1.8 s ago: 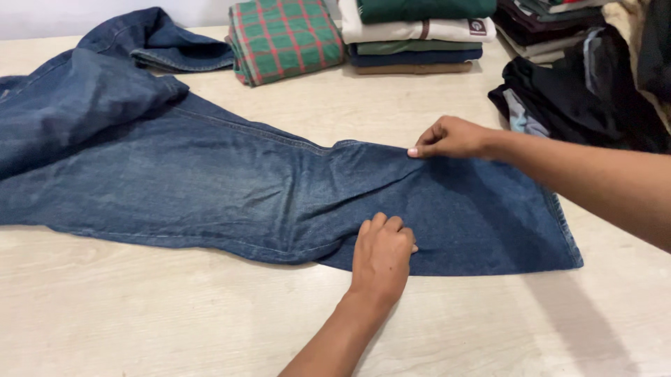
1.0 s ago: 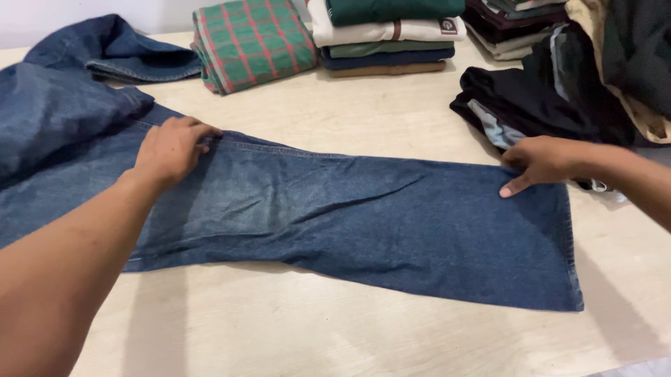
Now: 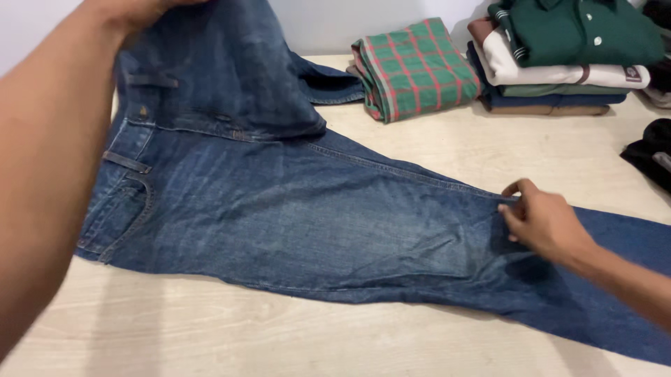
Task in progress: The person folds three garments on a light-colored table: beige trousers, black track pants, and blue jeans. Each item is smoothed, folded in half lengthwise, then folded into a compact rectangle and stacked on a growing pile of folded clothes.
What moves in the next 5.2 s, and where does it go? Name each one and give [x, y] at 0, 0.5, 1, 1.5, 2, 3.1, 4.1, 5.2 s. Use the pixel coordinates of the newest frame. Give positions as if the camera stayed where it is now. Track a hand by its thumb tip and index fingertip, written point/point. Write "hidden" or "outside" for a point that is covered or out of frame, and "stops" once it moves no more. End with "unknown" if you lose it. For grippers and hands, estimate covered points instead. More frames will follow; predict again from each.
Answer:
blue jeans: [315, 199] [308, 209] [281, 206] [276, 204] [293, 199] [296, 208] [284, 228] [293, 215]
left hand: [147, 10]/outside [183, 171]/[176, 147] [76, 225]/[64, 202] [29, 259]/[24, 245] [25, 265]/[23, 257] [33, 226]/[30, 197] [103, 190]/[90, 168] [267, 161]/[262, 147]
right hand: [502, 209]/[510, 198] [592, 319]/[597, 282] [596, 222]/[611, 207] [598, 231]/[610, 219] [600, 232]/[612, 222] [383, 289]/[366, 247] [514, 271]/[507, 247] [569, 220]/[576, 212]

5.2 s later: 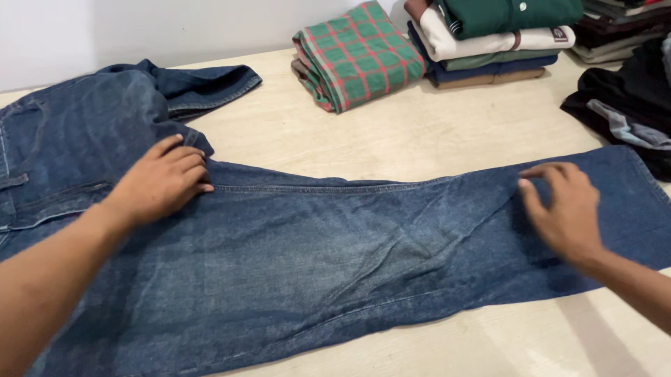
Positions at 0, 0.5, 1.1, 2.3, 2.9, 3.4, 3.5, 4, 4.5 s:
blue jeans: [252, 241] [249, 232] [279, 239] [291, 223] [325, 233] [321, 248] [302, 238] [301, 233] [299, 278]
left hand: [212, 188]/[204, 174] [203, 159]/[198, 155] [290, 199]/[291, 188] [526, 262]/[527, 260] [535, 281]/[536, 270] [452, 264]/[436, 244] [415, 266]/[380, 231] [371, 293]/[341, 244] [135, 259]/[108, 244]
right hand: [521, 187]/[526, 178] [313, 327]/[316, 313] [474, 177]/[469, 164] [558, 171]/[550, 162] [449, 169]/[442, 160] [467, 224]/[451, 192] [483, 269]/[457, 221] [598, 257]/[578, 212] [509, 170]/[506, 166]

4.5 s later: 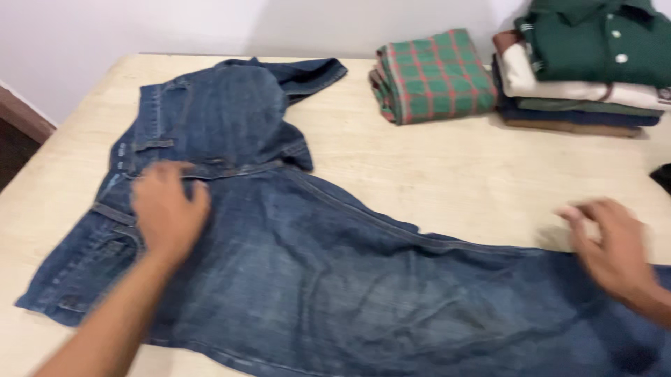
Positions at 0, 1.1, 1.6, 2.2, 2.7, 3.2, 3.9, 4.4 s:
blue jeans: [315, 246] [293, 211] [299, 208] [346, 224] [328, 233] [360, 245] [354, 254] [360, 227]
left hand: [200, 183]/[186, 166] [210, 71]/[205, 51] [166, 47]/[171, 30] [183, 186]/[164, 168] [210, 132]/[170, 120] [83, 195]/[89, 186] [214, 193]/[189, 159] [273, 172]/[239, 141]
right hand: [569, 221]/[569, 216] [340, 65]/[344, 49] unknown

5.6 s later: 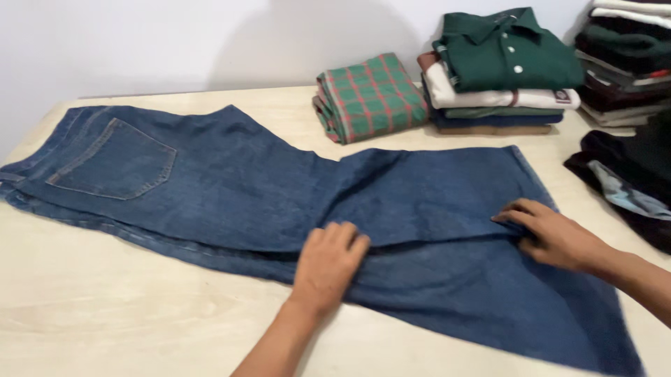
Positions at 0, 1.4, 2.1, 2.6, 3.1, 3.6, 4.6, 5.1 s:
blue jeans: [288, 204] [314, 220] [341, 219] [325, 214] [327, 222] [360, 248] [344, 222] [323, 225]
left hand: [354, 256]/[359, 240] [404, 289]/[377, 297] [484, 320]/[478, 316] [585, 305]/[592, 327] [629, 368]/outside [511, 327]/[494, 331] [141, 196]/[126, 208] [119, 207]/[98, 213]
right hand: [525, 241]/[493, 217] [536, 197]/[523, 183] outside/[588, 362] [569, 229]/[568, 209] [552, 242]/[555, 218] [604, 267]/[617, 270] [283, 271]/[277, 252] [266, 290]/[260, 272]

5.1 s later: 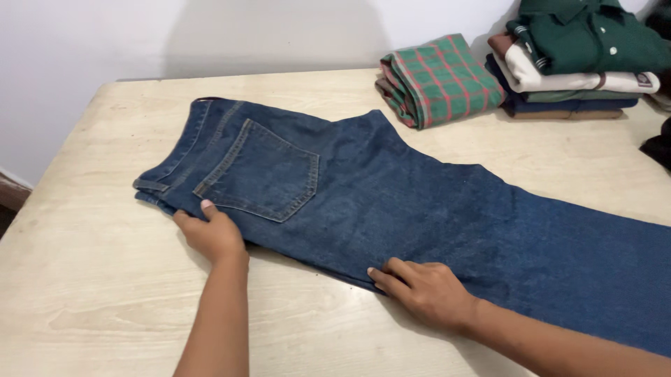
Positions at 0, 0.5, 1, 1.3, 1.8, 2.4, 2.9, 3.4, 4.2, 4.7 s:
blue jeans: [430, 220] [426, 228] [426, 226] [430, 227] [425, 229] [436, 225] [447, 232] [455, 183] outside [481, 0]
left hand: [205, 205]/[180, 211] [331, 263]/[313, 264] [389, 289]/[386, 287] [374, 276]/[379, 283] [374, 291]/[365, 294] [402, 288]/[369, 287] [394, 271]/[389, 285] [319, 97]/[301, 97] outside outside
right hand: [384, 288]/[374, 270] [434, 163]/[443, 154] [416, 161]/[426, 157] [415, 150]/[435, 150] [411, 147]/[424, 160] [420, 152]/[426, 161] [421, 163]/[427, 163] outside outside outside

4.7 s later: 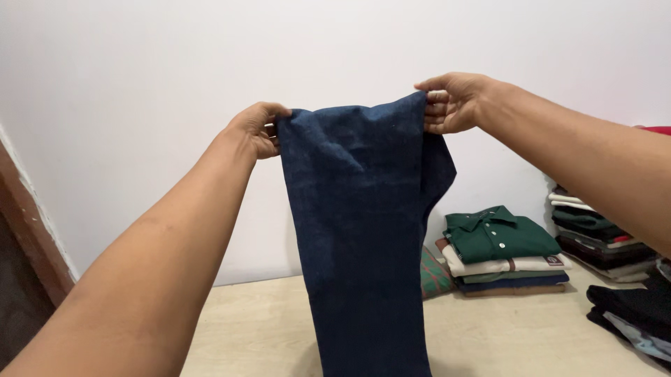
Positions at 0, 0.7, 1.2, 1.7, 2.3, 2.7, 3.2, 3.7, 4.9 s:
blue jeans: [362, 236] [368, 246] [391, 216] [502, 255] outside outside outside outside [337, 352]
left hand: [284, 115]/[287, 119] [298, 136]/[295, 125] [315, 75]/[317, 76] [323, 95]/[297, 73] outside [297, 369]/[303, 361] [388, 350]/[392, 331] [407, 336]/[409, 329] [254, 323]/[241, 339]
right hand: [418, 91]/[418, 100] [428, 100]/[427, 114] [471, 87]/[473, 72] [412, 104]/[415, 95] [307, 280]/[307, 273] [423, 353]/[433, 332] [411, 368]/[416, 368] [435, 360]/[456, 358] [392, 264]/[387, 266]

